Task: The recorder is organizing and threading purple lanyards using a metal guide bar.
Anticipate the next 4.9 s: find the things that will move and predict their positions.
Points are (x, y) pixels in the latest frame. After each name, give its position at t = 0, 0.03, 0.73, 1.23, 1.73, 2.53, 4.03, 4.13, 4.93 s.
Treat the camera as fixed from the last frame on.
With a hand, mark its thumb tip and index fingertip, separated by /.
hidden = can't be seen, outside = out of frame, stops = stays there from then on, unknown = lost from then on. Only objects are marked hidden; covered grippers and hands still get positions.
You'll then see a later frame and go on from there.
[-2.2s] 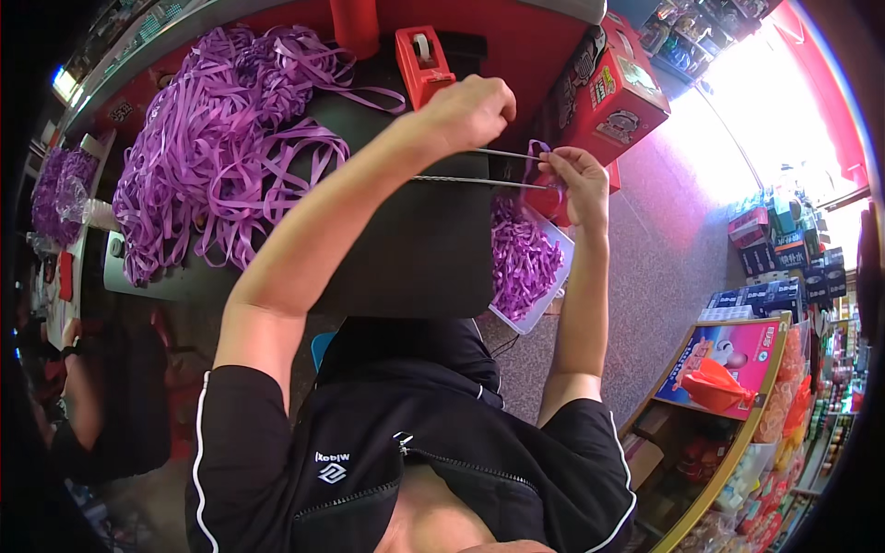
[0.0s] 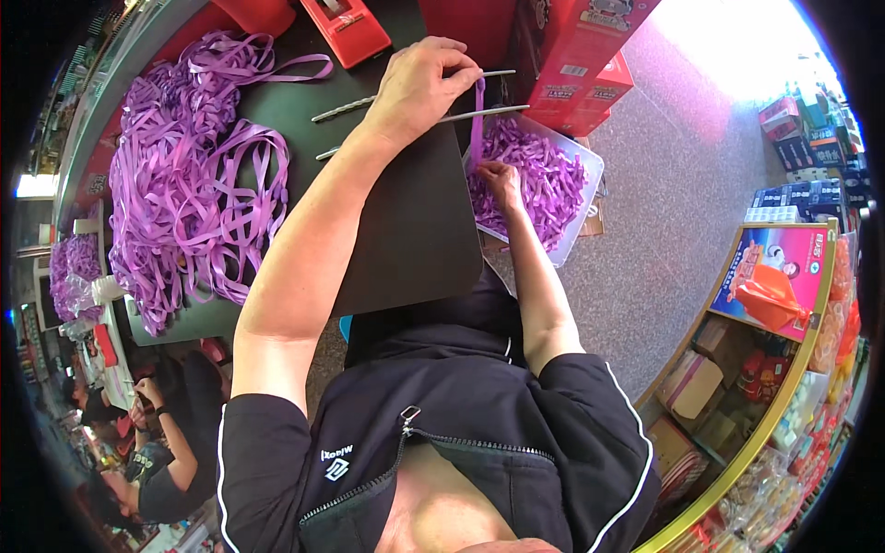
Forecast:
purple lanyard: (477, 122) (477, 123) (485, 115) (473, 122) (471, 129) (485, 171) (547, 175) (522, 117) (481, 55)
left hand: (475, 74)/(468, 67) (474, 74)/(467, 67) (473, 75)/(467, 67) (473, 75)/(467, 66) (474, 74)/(468, 67) (462, 68)/(455, 64) (476, 69)/(475, 64) (472, 69)/(470, 64) (456, 91)/(463, 77)
right hand: (480, 169)/(482, 165) (479, 166)/(480, 164) (493, 145)/(488, 142) (472, 168)/(478, 164) (470, 186)/(467, 178) (502, 279)/(502, 269) (634, 364)/(651, 316) (736, 257)/(716, 130) outside

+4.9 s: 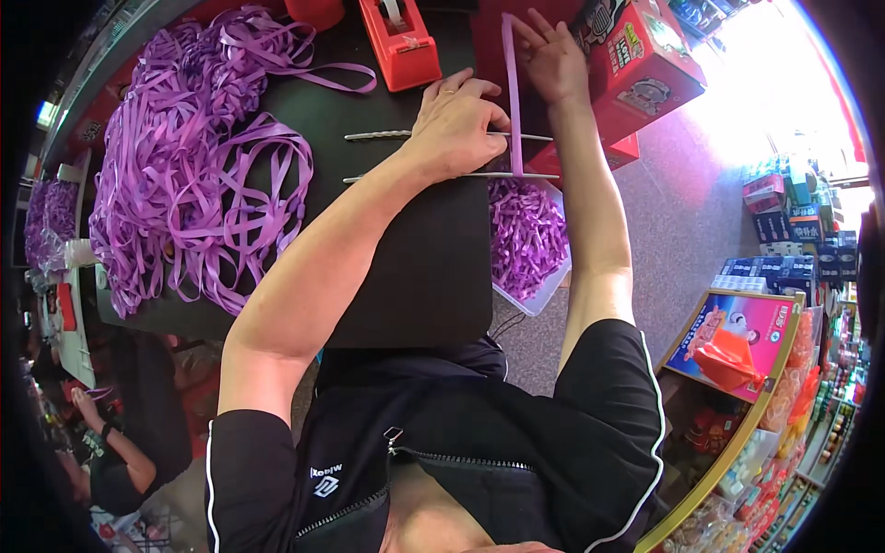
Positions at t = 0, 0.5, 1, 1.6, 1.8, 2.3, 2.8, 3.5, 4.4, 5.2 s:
purple lanyard: (514, 108) (501, 150) (501, 183) (514, 205) (516, 208) (522, 161) (519, 124) (513, 143) (517, 156) (513, 158)
left hand: (488, 141)/(496, 127) (489, 139)/(492, 125) (493, 134)/(498, 122) (497, 132)/(503, 119) (496, 132)/(503, 120) (499, 134)/(506, 122) (497, 138)/(503, 123) (495, 135)/(501, 116) (498, 129)/(506, 118) (490, 100)/(512, 114)
right hand: (553, 22)/(525, 14) (512, 99)/(491, 88) (524, 253)/(509, 238) (553, 310)/(534, 283) (552, 314)/(534, 287) (635, 195)/(607, 136) (577, 70)/(549, 45) (546, 102)/(520, 86) (566, 187)/(535, 175) (557, 161)/(537, 161)

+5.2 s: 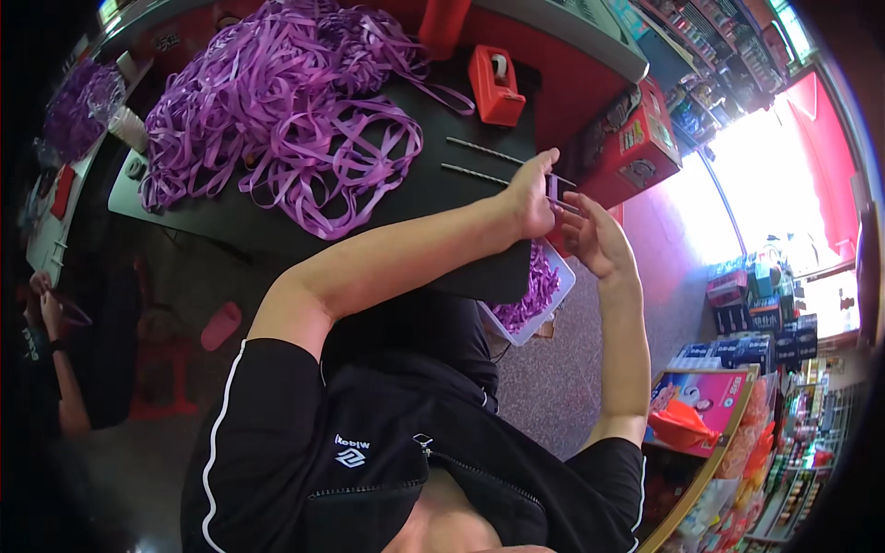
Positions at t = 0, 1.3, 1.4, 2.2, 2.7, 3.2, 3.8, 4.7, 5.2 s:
piece of clear tape: hidden (524, 81) (523, 85) (523, 70) (514, 98) (515, 96) (509, 93) (564, 177) (565, 184)
right hand: (584, 196)/(568, 196) (534, 78)/(535, 90) (534, 84)/(533, 94) (539, 72)/(531, 77) (521, 104)/(522, 112) (518, 104)/(520, 110) (517, 102)/(516, 113) (570, 177)/(560, 188) (588, 189)/(574, 183)

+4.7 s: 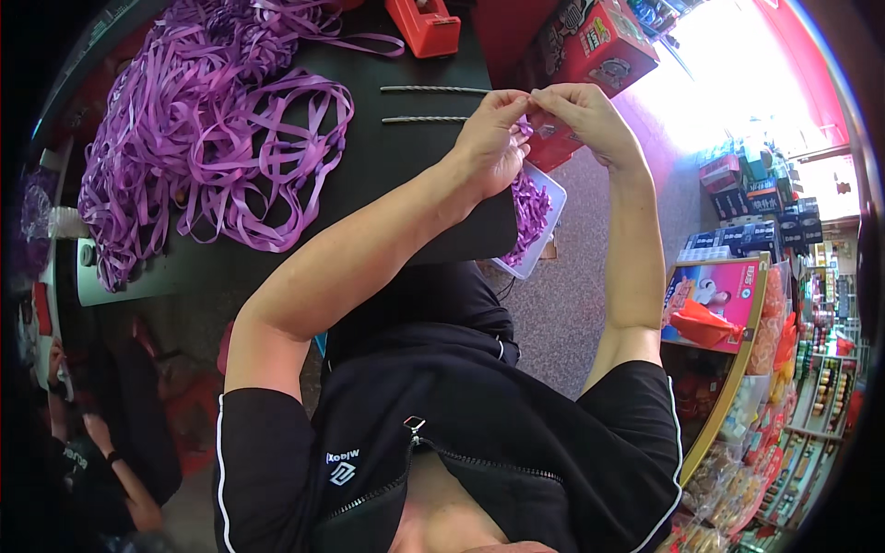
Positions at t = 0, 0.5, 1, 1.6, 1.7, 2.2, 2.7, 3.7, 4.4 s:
piece of clear tape: (531, 97) (535, 105) (538, 103) (522, 105) (521, 105) (521, 105) (513, 108) (512, 119) (526, 116)
left hand: (530, 96)/(526, 97) (524, 98)/(525, 100) (512, 89)/(510, 84) unknown
right hand: (538, 95)/(529, 110) (563, 105)/(544, 101) (554, 95)/(542, 96) (526, 108)/(524, 111) (526, 107)/(524, 110) (524, 107)/(526, 111) (514, 115)/(537, 115) (523, 125)/(503, 119) (560, 100)/(538, 113)

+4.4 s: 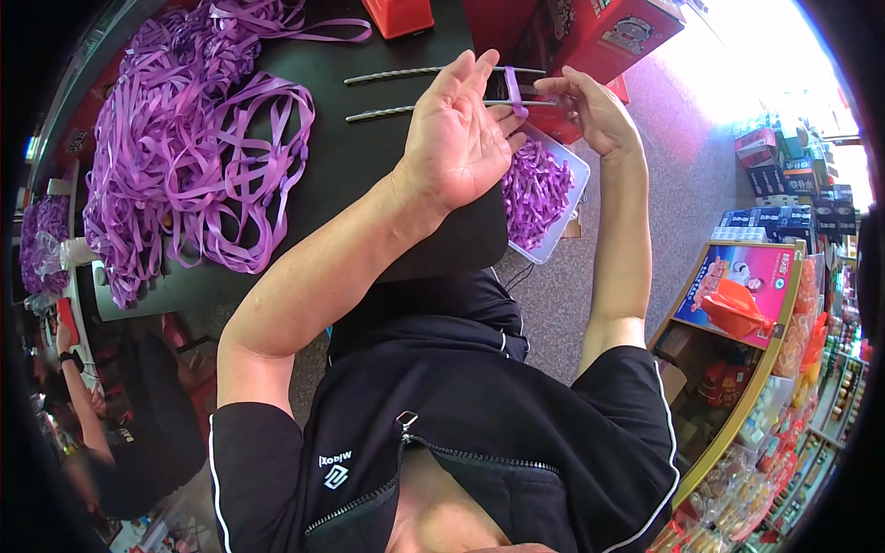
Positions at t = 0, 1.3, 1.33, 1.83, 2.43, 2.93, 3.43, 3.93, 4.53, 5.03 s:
right hand: (565, 69)/(540, 85) (548, 83)/(539, 85) (550, 86)/(541, 88) (508, 101)/(492, 101) (488, 90)/(474, 95) (527, 85)/(547, 89) (525, 90)/(534, 90) (531, 88)/(542, 92) (546, 82)/(548, 84) (524, 83)/(513, 90)

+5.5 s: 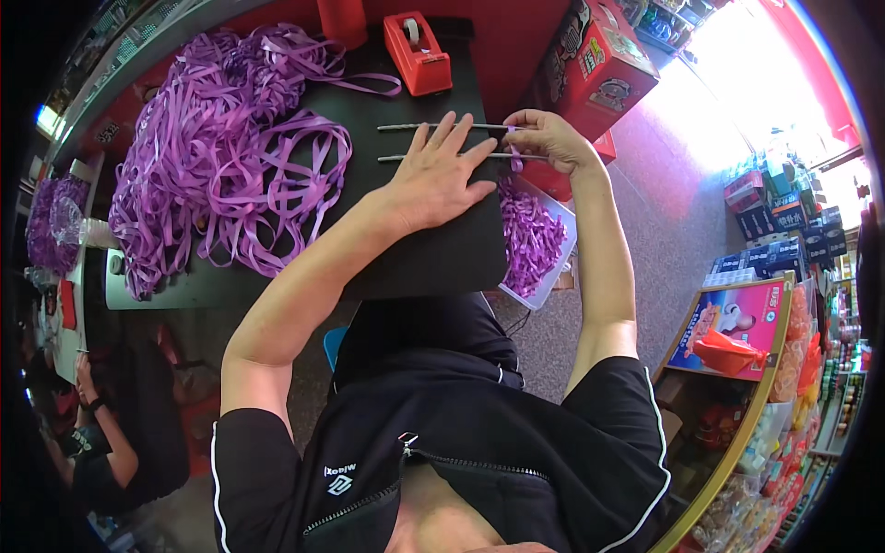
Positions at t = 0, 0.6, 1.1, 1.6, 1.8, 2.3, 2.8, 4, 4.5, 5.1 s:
purple lanyard: (514, 149) (514, 149) (516, 149) (518, 145) (521, 145) (574, 158) hidden hidden hidden hidden
purple lanyard: hidden hidden hidden hidden hidden hidden hidden (276, 203) (298, 111) (445, 316)
right hand: (509, 133)/(505, 125) (510, 125)/(505, 124) (533, 123)/(525, 132) (522, 156)/(519, 163) (529, 144)/(522, 149) (573, 140)/(566, 135) (573, 184)/(572, 179) (276, 205)/(281, 190) (317, 68)/(304, 67) (497, 247)/(477, 245)

